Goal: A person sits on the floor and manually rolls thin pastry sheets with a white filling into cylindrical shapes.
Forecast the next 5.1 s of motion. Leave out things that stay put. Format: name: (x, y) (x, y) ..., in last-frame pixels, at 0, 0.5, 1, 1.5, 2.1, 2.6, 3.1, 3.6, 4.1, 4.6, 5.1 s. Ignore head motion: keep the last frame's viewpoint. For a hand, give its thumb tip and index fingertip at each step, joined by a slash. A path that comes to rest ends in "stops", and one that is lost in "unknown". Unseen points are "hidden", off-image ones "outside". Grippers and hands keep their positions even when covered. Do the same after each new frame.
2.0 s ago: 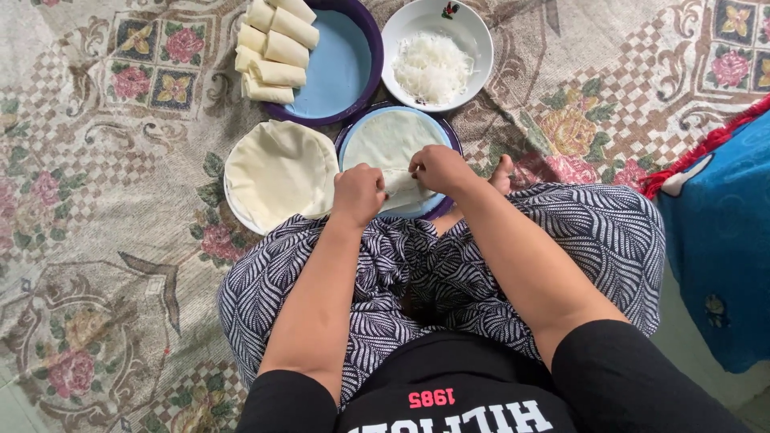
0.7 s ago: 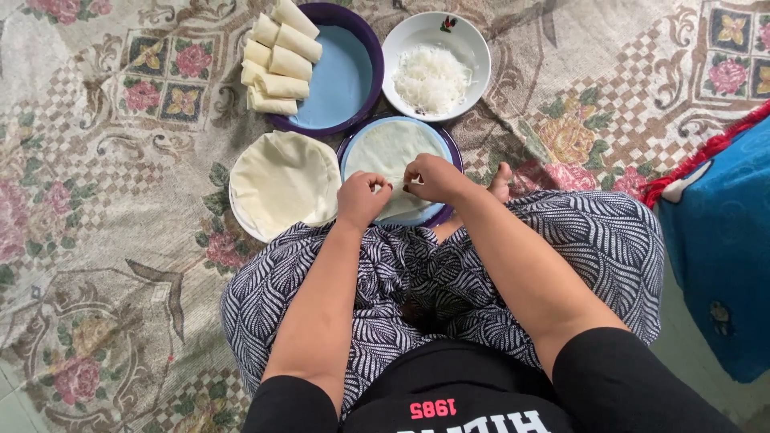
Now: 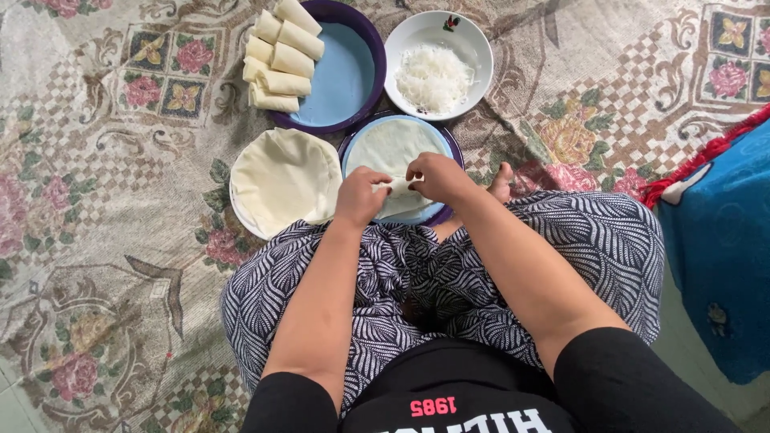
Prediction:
pinch of white shredded filling: hidden hidden hidden hidden hidden hidden hidden (440, 103) (446, 93) (447, 84) (458, 55)
left hand: (388, 191)/(389, 183) (372, 190)/(375, 186) (376, 188)/(385, 182) (380, 188)/(387, 187) (388, 184)/(387, 191) (420, 129)/(419, 127) (436, 100)/(437, 101) (435, 88)/(438, 92) (447, 81)/(447, 81) (455, 60)/(458, 60) (457, 57)/(458, 55)
right hand: (413, 187)/(410, 181) (429, 167)/(419, 167) (420, 176)/(408, 173) (415, 183)/(407, 180) (412, 179)/(408, 177) (450, 132)/(448, 108) (449, 123)/(448, 111) (446, 115)/(446, 106) (441, 108)/(450, 90) (438, 109)/(448, 87) (445, 101)/(452, 78)

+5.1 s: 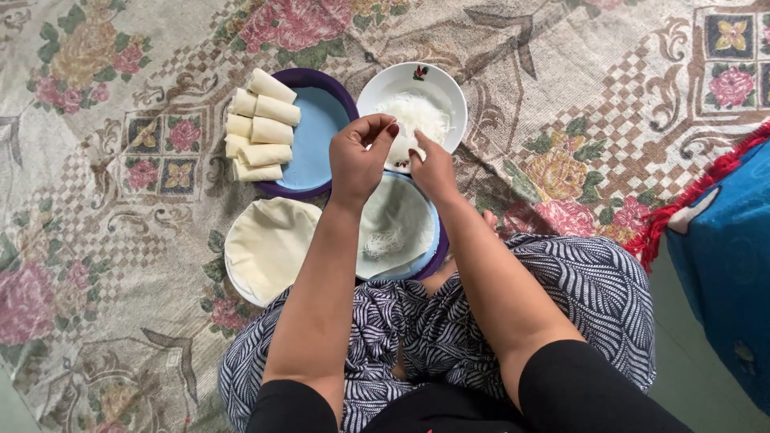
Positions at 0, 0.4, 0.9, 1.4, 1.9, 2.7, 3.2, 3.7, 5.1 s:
small mound of white shredded filling: (383, 242) (383, 242) (383, 242) (383, 242) (383, 242) (386, 236) (384, 232) (383, 227) (388, 223)
pinch of white shredded filling: (395, 125) (376, 173) (369, 231) (363, 225) (377, 230) hidden hidden hidden hidden
left hand: (394, 127)/(395, 125) (378, 176)/(376, 173) (370, 239)/(366, 234) (365, 230)/(367, 230) (377, 233)/(377, 231) (359, 245)/(377, 230) (358, 242)/(369, 228) (349, 253)/(364, 232) (372, 224)/(374, 217)
right hand: (411, 152)/(416, 130) (416, 145)/(415, 137) (375, 238)/(356, 226) (371, 232)/(360, 219) (384, 231)/(386, 224) (419, 239)/(392, 223) (426, 226)/(403, 214) (421, 218)/(405, 214) (408, 233)/(393, 207)

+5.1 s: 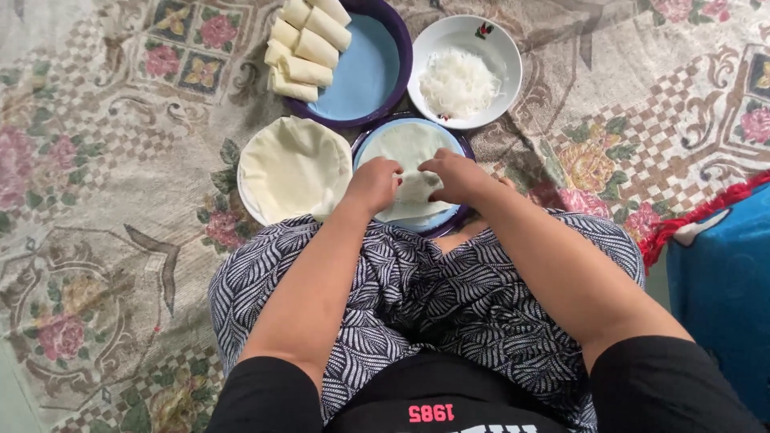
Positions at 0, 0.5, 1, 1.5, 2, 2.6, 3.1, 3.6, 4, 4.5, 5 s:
left hand: (397, 181)/(400, 175) (407, 197)/(408, 184) (404, 194)/(407, 189) (400, 185)/(405, 185) (398, 186)/(403, 183) (379, 191)/(386, 201) (393, 189)/(394, 189) (395, 189)/(398, 187) (395, 184)/(399, 182) (397, 186)/(403, 184) (399, 189)/(407, 188)
right hand: (433, 199)/(423, 170) (431, 203)/(426, 186) (436, 189)/(434, 189) (443, 183)/(438, 181) (444, 183)/(429, 185) (443, 184)/(426, 184) (439, 183)/(429, 185) (430, 189)/(423, 189) (439, 184)/(430, 184) (446, 187)/(436, 187) (439, 188)/(424, 188)

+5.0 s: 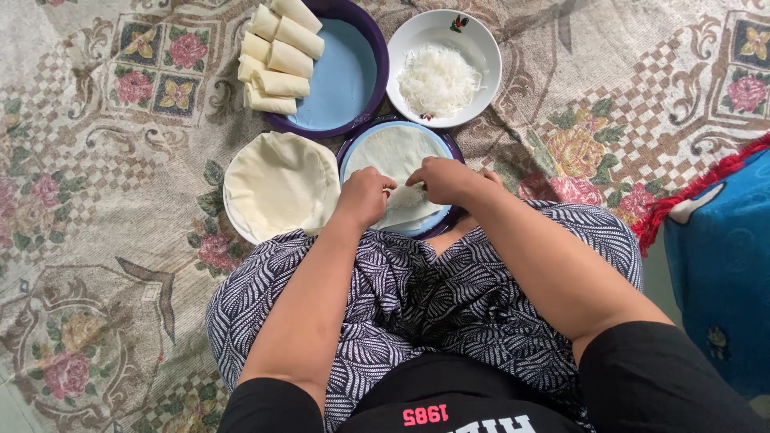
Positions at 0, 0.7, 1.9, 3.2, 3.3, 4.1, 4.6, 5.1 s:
pinch of white shredded filling: hidden hidden (437, 115) (432, 74) (427, 88) (381, 175) hidden hidden
left hand: (386, 192)/(394, 190) (388, 186)/(391, 183) (428, 112)/(426, 113) (433, 70)/(433, 76) (430, 87)/(429, 90) (376, 173)/(374, 177) (375, 184)/(381, 192) (371, 190)/(380, 192)
right hand: (426, 187)/(411, 187) (439, 138)/(432, 138) (436, 127)/(441, 109) (441, 102)/(445, 65) (432, 108)/(432, 66) (387, 173)/(387, 171) (406, 176)/(402, 177) (428, 174)/(412, 174)

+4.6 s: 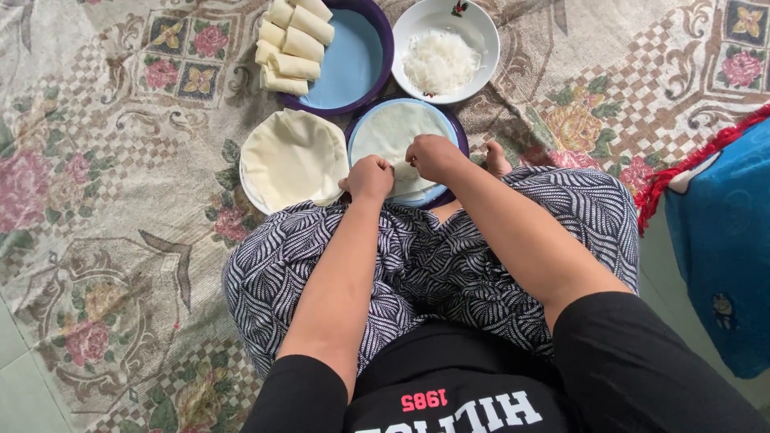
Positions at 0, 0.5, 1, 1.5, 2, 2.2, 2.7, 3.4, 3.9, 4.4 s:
left hand: (386, 168)/(391, 176) (381, 175)/(390, 176) (374, 178)/(388, 156) (378, 173)/(386, 157) (379, 173)/(388, 158) (378, 174)/(389, 160) (375, 177)/(397, 165) (382, 177)/(399, 154) (367, 179)/(383, 165) (365, 179)/(376, 170)
right hand: (416, 161)/(411, 162) (437, 158)/(421, 158) (440, 157)/(415, 154) (440, 154)/(446, 155) (417, 159)/(419, 158) (410, 162)/(408, 165) (417, 156)/(402, 159) (438, 164)/(413, 157) (449, 165)/(429, 166) (442, 162)/(423, 163)

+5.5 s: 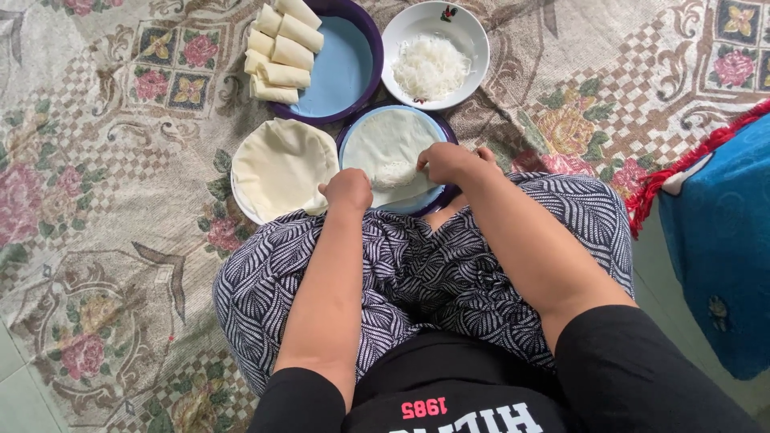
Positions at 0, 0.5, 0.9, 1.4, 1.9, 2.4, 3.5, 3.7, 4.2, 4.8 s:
small mound of white shredded filling: (392, 173) (393, 175) (399, 176) (406, 172) (417, 176) stops
pinch of white shredded filling: hidden hidden hidden hidden hidden (439, 112) (433, 79) (436, 78) (437, 57) (379, 176)
left hand: (358, 192)/(369, 190) (359, 183)/(371, 177) (376, 180)/(382, 175) (387, 172)/(390, 168) (413, 132)/(413, 131) (427, 108)/(428, 104) (434, 67)/(437, 68) (443, 56)/(447, 53) (436, 55)/(437, 54) (376, 175)/(377, 178)
right hand: (436, 171)/(420, 172) (436, 165)/(418, 164) (429, 168)/(413, 167) (418, 161)/(408, 159) (449, 126)/(443, 106) (454, 122)/(450, 106) (433, 85)/(435, 76) (430, 92)/(432, 81) (440, 97)/(433, 80) (433, 94)/(428, 92)

